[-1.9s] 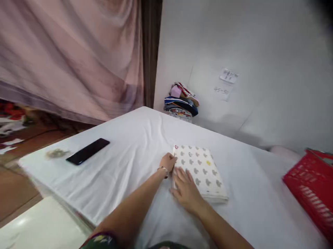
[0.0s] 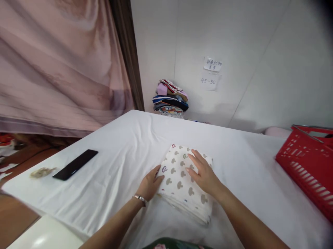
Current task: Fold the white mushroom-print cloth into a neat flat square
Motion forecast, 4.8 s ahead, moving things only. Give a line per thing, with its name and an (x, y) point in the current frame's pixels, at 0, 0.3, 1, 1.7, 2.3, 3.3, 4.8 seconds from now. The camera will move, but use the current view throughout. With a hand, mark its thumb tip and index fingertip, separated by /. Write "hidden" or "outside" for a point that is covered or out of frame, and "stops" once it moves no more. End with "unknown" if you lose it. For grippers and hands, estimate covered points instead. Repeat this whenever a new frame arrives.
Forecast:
white mushroom-print cloth: (186, 178) (188, 180) (190, 182) (196, 184) (193, 172) (184, 159) (183, 160)
left hand: (162, 176)/(161, 166) (162, 178)/(163, 169) (163, 177)/(162, 168) (170, 174)/(166, 171) (168, 161)/(169, 151) (168, 182)/(170, 173) (212, 176)/(212, 176)
right hand: (190, 168)/(189, 154) (184, 159)/(186, 150) (190, 153)/(196, 155) (191, 152)/(193, 152) (203, 142)/(201, 136) (215, 185)/(207, 173) (216, 179)/(213, 170)

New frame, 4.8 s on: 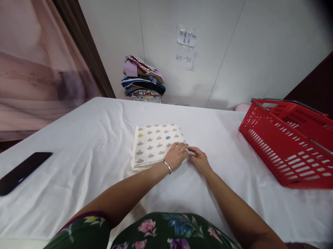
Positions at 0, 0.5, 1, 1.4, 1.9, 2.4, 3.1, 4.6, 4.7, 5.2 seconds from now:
left hand: (186, 154)/(187, 154) (188, 156)/(187, 156) (189, 157)/(187, 159) (187, 157)/(187, 159) (183, 157)/(190, 149) (177, 157)/(184, 148) (166, 158)/(177, 153) (141, 146)/(137, 147) (140, 146)/(136, 149) (136, 147)/(134, 151)
right hand: (190, 155)/(188, 148) (190, 155)/(188, 149) (189, 156)/(187, 153) (189, 157)/(186, 155) (185, 162)/(185, 157) (184, 160)/(184, 153) (189, 161)/(183, 153) (163, 155)/(159, 149) (163, 156)/(159, 149) (148, 135)/(144, 135)

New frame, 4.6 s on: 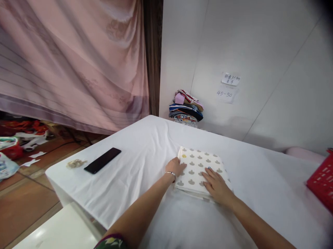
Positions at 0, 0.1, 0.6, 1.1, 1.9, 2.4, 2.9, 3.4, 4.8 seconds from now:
left hand: (185, 165)/(180, 165) (184, 164)/(180, 166) (180, 164)/(178, 167) (179, 164)/(178, 166) (179, 163)/(176, 161) (180, 161)/(179, 161) (178, 162)/(178, 162) (177, 163)/(177, 164) (175, 163)/(177, 164)
right hand: (205, 182)/(201, 173) (205, 183)/(201, 174) (193, 156)/(188, 155) (183, 153)/(182, 154) (180, 153)/(180, 148) (181, 152)/(180, 148) (180, 150)/(181, 150) (176, 151)/(177, 150) (178, 163)/(179, 157)

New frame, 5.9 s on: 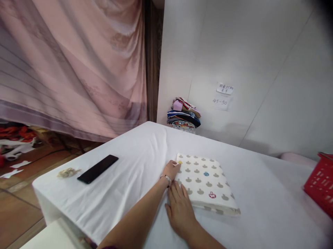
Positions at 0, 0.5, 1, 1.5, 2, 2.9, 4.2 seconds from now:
right hand: (165, 204)/(167, 187) (166, 205)/(166, 189) (167, 205)/(165, 194) (167, 205)/(165, 191) (167, 221)/(163, 207) (210, 177)/(211, 169) (217, 183)/(216, 175)

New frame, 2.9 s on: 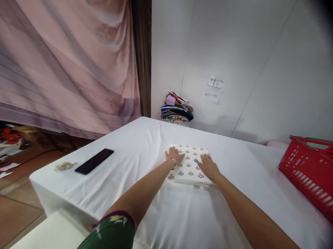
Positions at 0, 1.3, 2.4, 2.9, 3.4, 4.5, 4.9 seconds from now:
left hand: (184, 155)/(178, 149) (184, 159)/(180, 153) (185, 177)/(187, 176) (186, 180)/(189, 177) (186, 177)/(188, 175) (188, 179)/(191, 181) (197, 179)/(196, 180)
right hand: (199, 163)/(201, 156) (205, 167)/(205, 161) (212, 181)/(206, 177) (214, 182)/(206, 179) (211, 181)/(205, 178) (212, 180)/(207, 179) (212, 180)/(208, 180)

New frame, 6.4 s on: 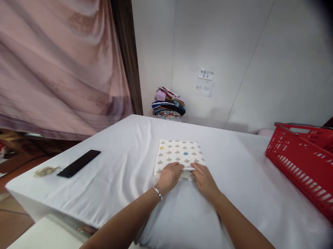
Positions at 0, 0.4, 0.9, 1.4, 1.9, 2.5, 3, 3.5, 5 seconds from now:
left hand: (182, 171)/(185, 169) (181, 165)/(181, 163) (183, 144)/(183, 142) (185, 141)/(182, 141) (196, 153)/(196, 147) (174, 173)/(178, 168) (162, 172)/(171, 166) (174, 170)/(177, 167) (175, 172)/(182, 174)
right hand: (197, 174)/(192, 176) (194, 175)/(189, 174) (191, 173)/(189, 175) (191, 173)/(188, 176) (192, 175)/(188, 176) (192, 177)/(187, 175) (196, 178)/(188, 172) (194, 174)/(188, 168) (196, 172)/(188, 167)

